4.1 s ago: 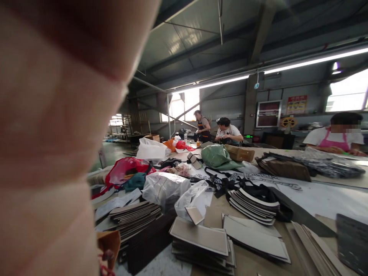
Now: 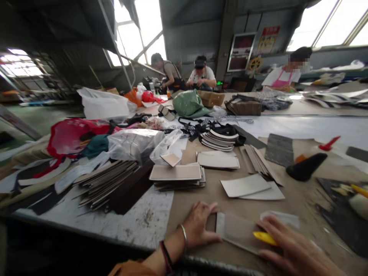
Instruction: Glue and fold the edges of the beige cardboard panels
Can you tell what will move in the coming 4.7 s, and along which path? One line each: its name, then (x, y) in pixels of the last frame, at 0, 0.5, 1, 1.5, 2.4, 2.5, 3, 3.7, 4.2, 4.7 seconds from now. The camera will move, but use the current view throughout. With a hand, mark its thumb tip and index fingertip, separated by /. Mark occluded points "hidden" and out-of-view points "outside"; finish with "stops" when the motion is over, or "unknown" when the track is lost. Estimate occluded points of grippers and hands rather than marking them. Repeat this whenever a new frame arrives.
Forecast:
yellow-handled glue brush: (273, 242) (268, 241) (263, 243) (263, 246) (319, 274) outside outside outside outside outside
white rectangular backing panel: (224, 226) (240, 235) (238, 235) (238, 234) (251, 242) stops
beige cardboard panel: (244, 232) (242, 233) (239, 233) (239, 233) (252, 240) stops
left hand: (222, 247)/(218, 205) (220, 244)/(218, 206) (221, 244)/(218, 207) (221, 244)/(218, 208) (220, 240)/(223, 225) (220, 240)/(223, 225) (220, 238)/(224, 225) (236, 259)/(233, 230) outside/(244, 236) outside/(261, 247)
right hand: (266, 252)/(258, 229) (259, 249)/(251, 229) (255, 248)/(248, 231) (255, 249)/(249, 233) (300, 274)/(290, 244) (299, 275)/(288, 244) (293, 272)/(284, 241) (293, 272)/(283, 244) (294, 269)/(283, 242) (320, 274)/(299, 244)

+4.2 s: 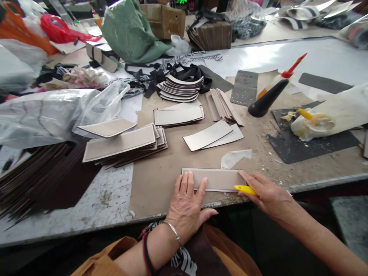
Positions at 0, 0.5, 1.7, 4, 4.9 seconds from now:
yellow-handled glue brush: (252, 191) (265, 196) (267, 193) (262, 156) (220, 165)
white rectangular backing panel: (212, 180) (212, 179) (213, 181) (122, 131) (122, 131)
beige cardboard panel: (212, 180) (212, 179) (213, 181) (122, 131) (122, 131)
white rectangular backing panel: (208, 135) (208, 135) (208, 135) (212, 166) (210, 161)
left hand: (216, 213)/(206, 179) (225, 216)/(219, 183) (220, 209)/(215, 182) (196, 183)/(191, 164) (189, 181)/(180, 157)
right hand: (242, 189)/(237, 172) (260, 188)/(249, 171) (238, 182)/(243, 185) (251, 152)/(253, 160) (209, 162)/(214, 164)

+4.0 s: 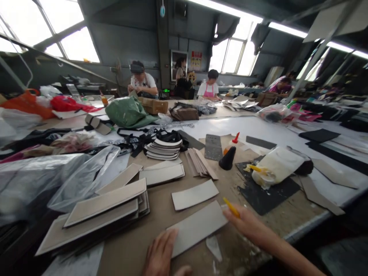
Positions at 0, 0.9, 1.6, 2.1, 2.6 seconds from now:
yellow-handled glue brush: (235, 211) (202, 227) (204, 241) (198, 261) (226, 246)
white rectangular backing panel: (197, 228) (193, 221) (189, 227) stops
left hand: (181, 258)/(175, 229) (174, 256)/(163, 221) (173, 253)/(164, 225) stops
right hand: (225, 208)/(230, 216) (192, 224)/(197, 225) (202, 237)/(199, 236) (195, 251)/(192, 251) (221, 242)/(212, 240)

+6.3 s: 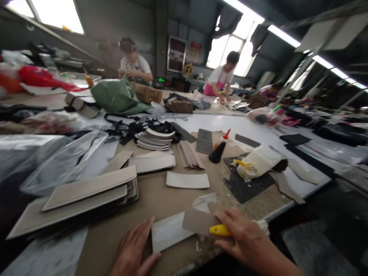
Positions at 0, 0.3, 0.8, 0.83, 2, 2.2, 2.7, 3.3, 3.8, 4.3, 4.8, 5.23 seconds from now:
yellow-handled glue brush: (227, 231) (211, 218) (191, 225) (191, 226) (216, 214) (219, 218) (216, 221) (215, 221) (212, 251) (223, 221) (219, 221) (209, 224)
white rectangular backing panel: hidden (174, 231) (176, 228) (176, 227) (186, 225) (184, 227) (182, 228) (181, 227) (181, 229) (183, 227) (182, 225) (171, 224)
beige cardboard panel: (202, 222) (192, 215) (176, 225) (176, 226) (184, 224) (184, 227) (182, 228) (181, 227) (181, 229) (183, 227) (182, 225) (171, 224)
right hand: (219, 237)/(214, 215) (205, 226)/(199, 203) (186, 231)/(180, 214) (186, 231)/(180, 214) (206, 224)/(201, 202) (210, 225)/(204, 208) (209, 223)/(203, 210) (212, 221)/(204, 207) (211, 241)/(195, 227) (208, 215)/(208, 213) (201, 219)/(210, 226) (192, 224)/(207, 234)

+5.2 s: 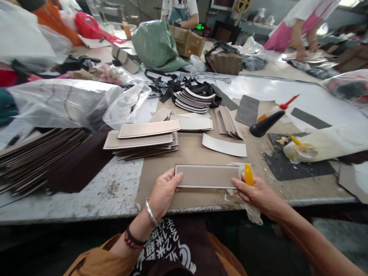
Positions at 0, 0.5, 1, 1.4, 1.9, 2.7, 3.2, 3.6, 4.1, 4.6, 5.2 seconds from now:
yellow-handled glue brush: (250, 186) (248, 172) (266, 148) (259, 153) (293, 162) (243, 161) (263, 160) (224, 180) (241, 180) (219, 195) (237, 179)
white rectangular backing panel: (208, 176) (201, 168) (137, 122) stops
beige cardboard panel: (208, 176) (201, 168) (137, 122) stops
white rectangular backing panel: (224, 146) (224, 146) (224, 146) (225, 152) (226, 161) (226, 160) (222, 161) (223, 165) stops
left hand: (189, 173)/(190, 170) (174, 159)/(176, 156) (138, 131)/(111, 107) (205, 161)/(207, 143) (206, 171)/(207, 153) (205, 174)/(205, 153) (203, 173)/(204, 152) (202, 175)/(205, 155) (201, 178)/(203, 159) (202, 178)/(203, 159) (202, 181)/(202, 158)
right hand: (233, 181)/(244, 193) (229, 165)/(232, 179) (253, 146)/(256, 152) (246, 155)/(252, 162) (277, 157)/(275, 166) (230, 157)/(230, 159) (255, 156)/(257, 159) (227, 176)/(220, 170) (244, 176)/(238, 170) (218, 189)/(211, 185) (235, 176)/(228, 172)

